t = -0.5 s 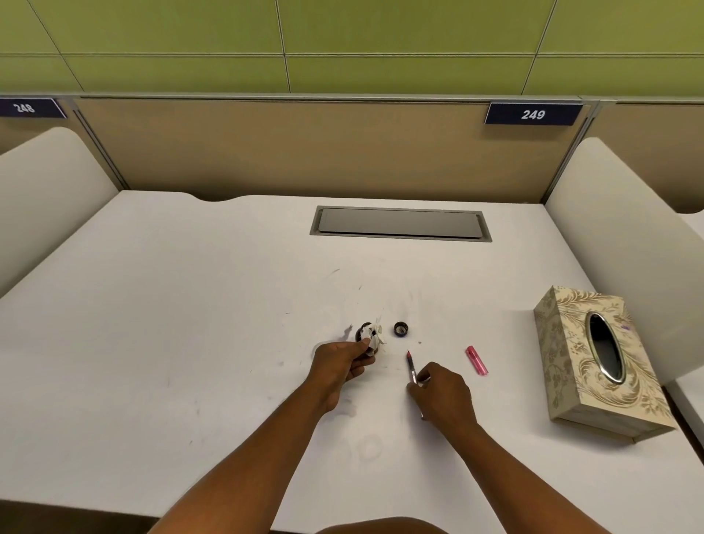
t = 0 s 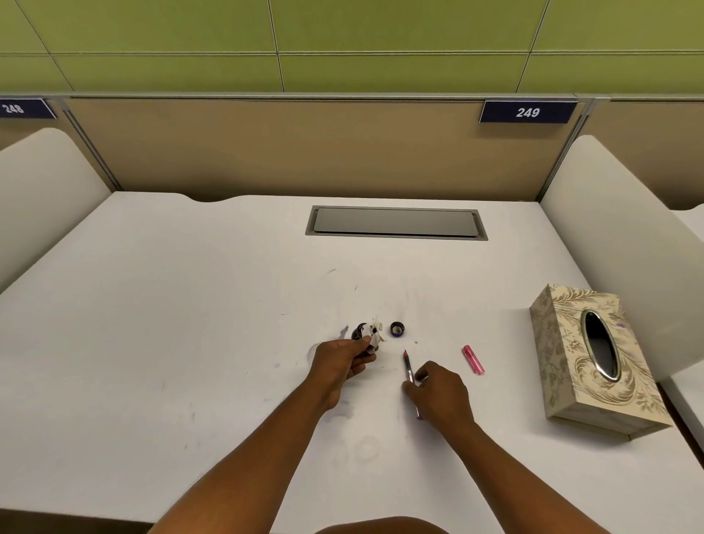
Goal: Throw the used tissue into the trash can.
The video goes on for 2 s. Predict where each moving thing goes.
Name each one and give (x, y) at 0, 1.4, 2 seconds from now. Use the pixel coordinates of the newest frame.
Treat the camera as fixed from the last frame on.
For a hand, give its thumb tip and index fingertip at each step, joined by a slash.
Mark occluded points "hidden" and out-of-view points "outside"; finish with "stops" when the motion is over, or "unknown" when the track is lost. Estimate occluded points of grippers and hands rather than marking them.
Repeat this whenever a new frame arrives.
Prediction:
crumpled ink-stained white tissue: (371, 333) (227, 338) outside
pen with red tip: (409, 371) (389, 369) hidden
left hand: (369, 338)/(373, 343) (198, 359)/(216, 358) outside
right hand: (408, 381)/(415, 380) (236, 339)/(236, 344) outside

